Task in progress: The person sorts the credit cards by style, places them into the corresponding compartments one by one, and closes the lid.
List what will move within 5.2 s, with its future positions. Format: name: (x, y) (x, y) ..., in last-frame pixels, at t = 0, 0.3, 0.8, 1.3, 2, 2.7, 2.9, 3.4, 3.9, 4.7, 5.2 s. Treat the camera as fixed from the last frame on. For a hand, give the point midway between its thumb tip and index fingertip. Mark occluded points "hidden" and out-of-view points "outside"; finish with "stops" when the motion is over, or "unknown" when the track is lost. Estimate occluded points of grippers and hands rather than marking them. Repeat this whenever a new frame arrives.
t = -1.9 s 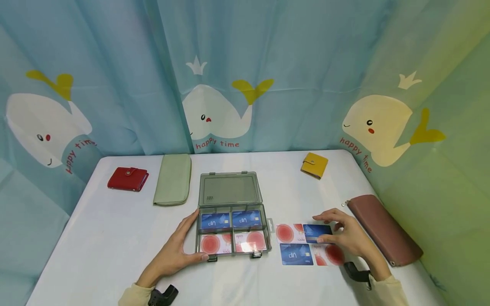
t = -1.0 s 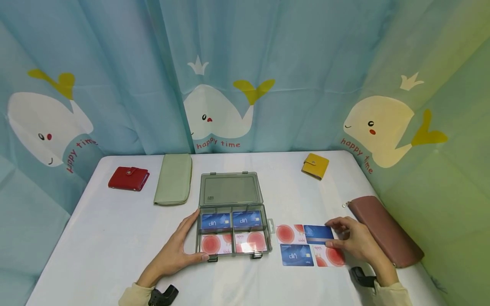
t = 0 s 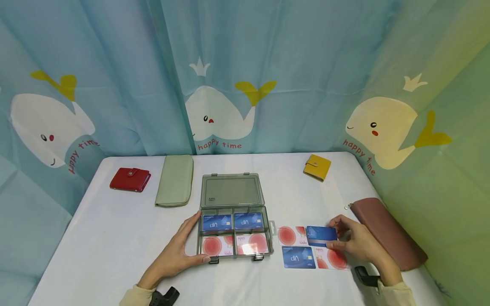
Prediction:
blue card with magnetic stripe: (322, 235) (322, 235) (321, 232) (301, 220) (262, 215) (234, 217) (234, 217) (226, 218) (221, 220) (217, 222) (217, 222)
right hand: (337, 236) (335, 237) (336, 232) (316, 224) (276, 218) (249, 217) (248, 217) (242, 218) (236, 219) (231, 221) (273, 218)

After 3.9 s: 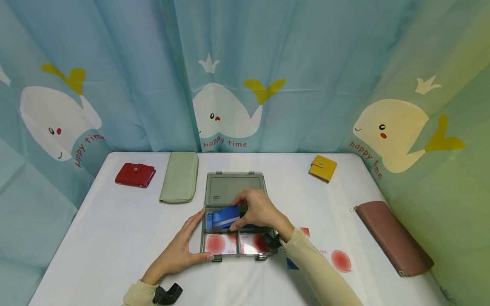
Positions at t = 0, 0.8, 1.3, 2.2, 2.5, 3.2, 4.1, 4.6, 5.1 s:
right hand: (240, 218) (236, 220) (278, 219) (318, 238) (313, 237) (315, 238) (316, 234) (317, 230) (317, 228)

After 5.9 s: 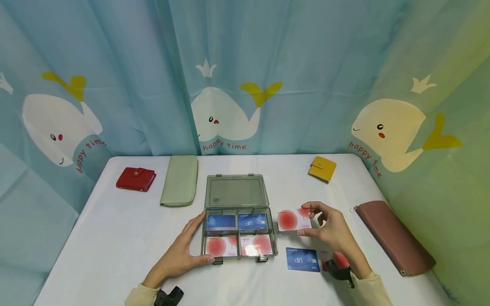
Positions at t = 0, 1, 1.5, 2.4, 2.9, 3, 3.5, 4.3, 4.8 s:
white card with red circles: (294, 219) (238, 233) (226, 241) (221, 246) stops
right hand: (309, 221) (253, 234) (241, 242) (239, 250) (264, 242) (277, 240) (330, 247) (350, 263) (353, 264)

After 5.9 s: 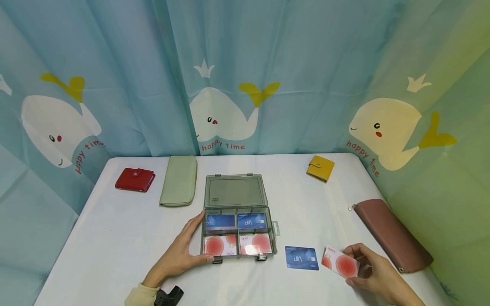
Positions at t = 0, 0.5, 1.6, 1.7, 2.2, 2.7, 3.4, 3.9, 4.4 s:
white card with red circles: (340, 263) (341, 264) (306, 239) (300, 238) (278, 239) (263, 240) (257, 241) stops
right hand: (354, 266) (356, 270) (325, 243) (318, 242) (295, 240) (280, 242) (274, 242) (298, 239) (318, 257)

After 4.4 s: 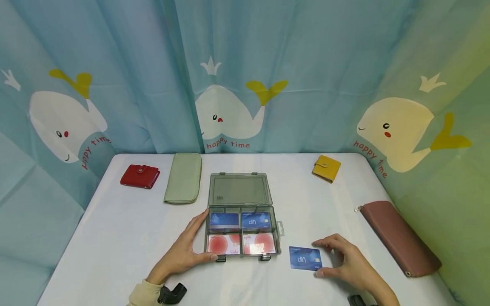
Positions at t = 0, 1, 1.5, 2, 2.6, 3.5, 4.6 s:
blue VIP card: (305, 258) (308, 258) (308, 252) (296, 228) (270, 213) (258, 218) (256, 222)
right hand: (323, 258) (322, 263) (324, 255) (313, 232) (288, 215) (275, 219) (282, 191)

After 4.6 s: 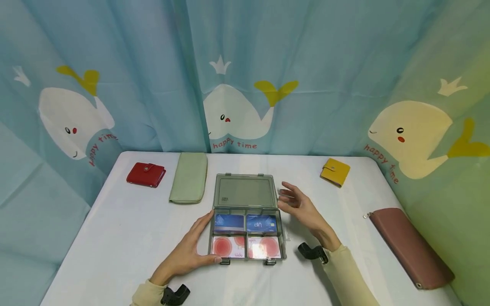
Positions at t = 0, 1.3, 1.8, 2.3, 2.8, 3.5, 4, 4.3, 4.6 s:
translucent green card box's hinged lid: (245, 191) (248, 186) (249, 193) (250, 208) (249, 227) (247, 237) stops
left hand: (227, 234) (227, 235) (226, 235) (227, 235) (224, 237) (227, 231) (230, 237) (230, 237) (231, 244)
right hand: (288, 194) (292, 189) (288, 195) (286, 200) (275, 213) (273, 219) (283, 228) (287, 246) (286, 244)

